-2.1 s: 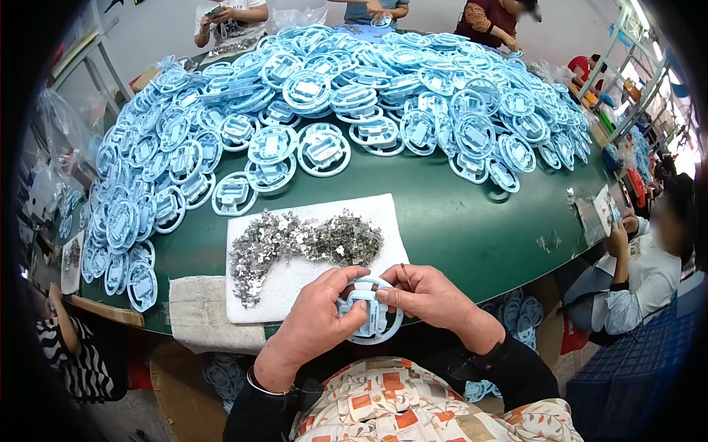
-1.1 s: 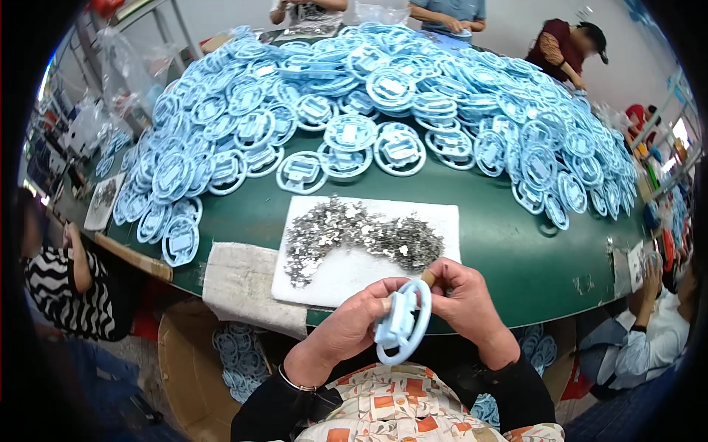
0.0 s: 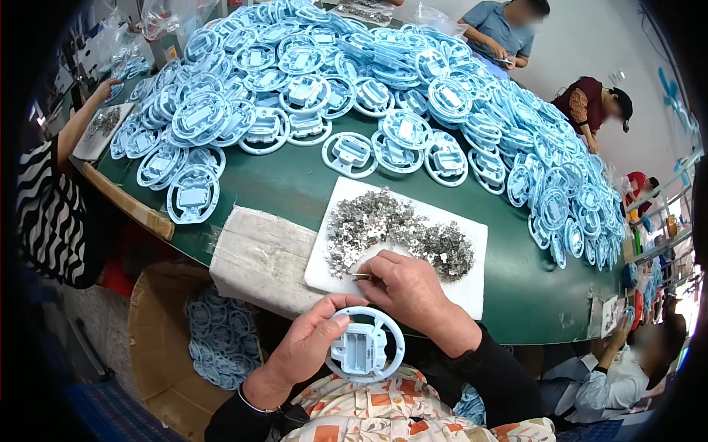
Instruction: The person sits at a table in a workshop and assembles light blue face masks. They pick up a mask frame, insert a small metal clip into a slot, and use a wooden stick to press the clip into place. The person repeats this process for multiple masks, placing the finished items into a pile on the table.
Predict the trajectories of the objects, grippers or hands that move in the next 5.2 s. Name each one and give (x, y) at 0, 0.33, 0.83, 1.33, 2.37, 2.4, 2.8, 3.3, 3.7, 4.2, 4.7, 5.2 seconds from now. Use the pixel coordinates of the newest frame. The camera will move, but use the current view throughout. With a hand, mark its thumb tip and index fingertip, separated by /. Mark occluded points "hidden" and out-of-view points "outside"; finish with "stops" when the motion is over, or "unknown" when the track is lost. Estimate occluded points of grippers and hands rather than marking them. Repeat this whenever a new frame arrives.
light blue round plastic frame: (364, 345) (364, 354) (358, 343) (377, 321) (403, 302) stops
thin stick tool: (361, 275) (373, 274) (358, 272) (401, 266) (407, 288) (409, 287) hidden hidden hidden hidden hidden hidden
small metal clip: hidden (356, 278) (354, 276) (390, 284) hidden hidden hidden hidden hidden hidden hidden hidden
left hand: (345, 319)/(362, 304) (353, 315)/(369, 314) (348, 306)/(359, 305) (385, 290)/(379, 286) (401, 271)/(402, 261) stops
right hand: (366, 283)/(368, 276) (376, 282)/(376, 272) (362, 282)/(367, 274) (399, 286)/(401, 277) (422, 288)/(425, 281) (422, 288)/(424, 281) (429, 306)/(423, 280) (439, 300)/(430, 274) (437, 305)/(422, 281) (439, 303)/(422, 279) (444, 303)/(428, 283) (437, 307)/(433, 297)

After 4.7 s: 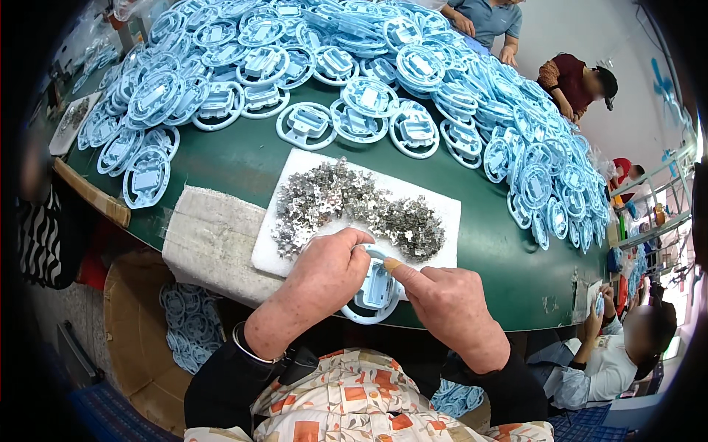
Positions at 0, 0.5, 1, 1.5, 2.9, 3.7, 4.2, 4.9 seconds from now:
light blue round plastic frame: (371, 285) (366, 286) (386, 294) (378, 297) (355, 321) (357, 316) (357, 307) (364, 295)
thin stick tool: hidden hidden (431, 279) (446, 272) (381, 238) (378, 236) (400, 236) (372, 262)
small metal clip: hidden hidden hidden hidden hidden (366, 247) (388, 261) (371, 270)
left hand: (359, 249)/(364, 241) (357, 250)/(361, 244) (370, 256)/(383, 249) (382, 281)/(402, 266) (351, 296)/(358, 295) (351, 285)/(365, 284) (340, 278)/(354, 271) (345, 269)/(357, 249)
right hand: (411, 288)/(392, 265) (402, 292)/(397, 282) (421, 285)/(408, 277) (441, 292)/(425, 287) (384, 245)/(378, 236) (372, 247)/(375, 245) (392, 255)/(392, 257) (382, 277)/(387, 270)

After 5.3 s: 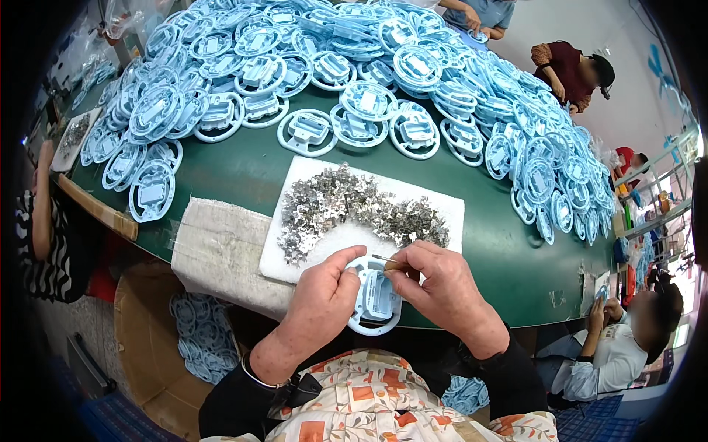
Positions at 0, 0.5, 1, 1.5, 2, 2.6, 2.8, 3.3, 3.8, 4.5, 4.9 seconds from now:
light blue round plastic frame: (372, 296) (372, 296) (371, 297) (396, 315) (379, 289) (378, 293) (383, 292) (310, 309) (183, 333) hidden hidden
light blue round plastic frame: (368, 101) (368, 101) (368, 101) (368, 101) (368, 101) (368, 101) (368, 101) (368, 101) (368, 101) (364, 98) (392, 143)
thin stick tool: (386, 260) (376, 272) (421, 280) (432, 283) (439, 293) (417, 290) (390, 321) (461, 322) hidden hidden hidden
left hand: (352, 272)/(363, 254) (351, 271)/(362, 253) (348, 271)/(362, 253) (382, 302)/(401, 264) (378, 273)/(413, 264) (379, 278)/(411, 266) (387, 290)/(404, 256) (286, 281)/(373, 284) (158, 318)/(167, 312) (374, 109)/(378, 97) (380, 126)/(395, 124)
right hand: (393, 275)/(398, 271) (390, 280)/(389, 272) (410, 286)/(408, 257) (417, 287)/(403, 282) (421, 292)/(415, 277) (406, 299)/(405, 280) (392, 319)/(396, 289) (436, 312)/(430, 297) (465, 291)/(462, 282) (462, 295)/(460, 286) (470, 287)/(464, 280)

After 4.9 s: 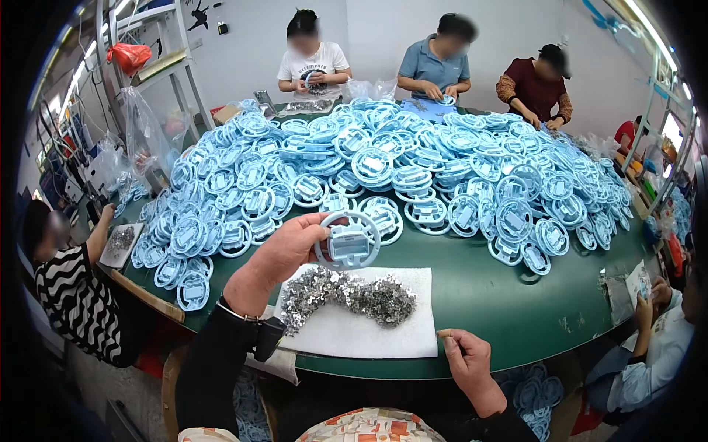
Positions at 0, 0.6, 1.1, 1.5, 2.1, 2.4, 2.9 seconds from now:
light blue round plastic frame: (347, 241) (378, 331) (374, 366) (360, 386) (349, 373) (345, 356) (351, 352)
thin stick tool: hidden (430, 322) (382, 317) (350, 312) (354, 302) (353, 314) (351, 336)
small metal clip: hidden hidden hidden hidden (343, 312) (357, 322) (350, 339)
left hand: (327, 233)/(345, 227) (352, 320)/(374, 308) (377, 352)/(385, 341) (358, 366)/(372, 362) (338, 349)/(356, 343) (329, 334)/(344, 324) (332, 334)/(343, 325)
right hand: (447, 340)/(442, 335) (411, 332)/(404, 328) (400, 335)/(399, 332) (350, 318)/(346, 310) (344, 310)/(347, 308) (358, 315)/(361, 317) (361, 342)/(359, 334)

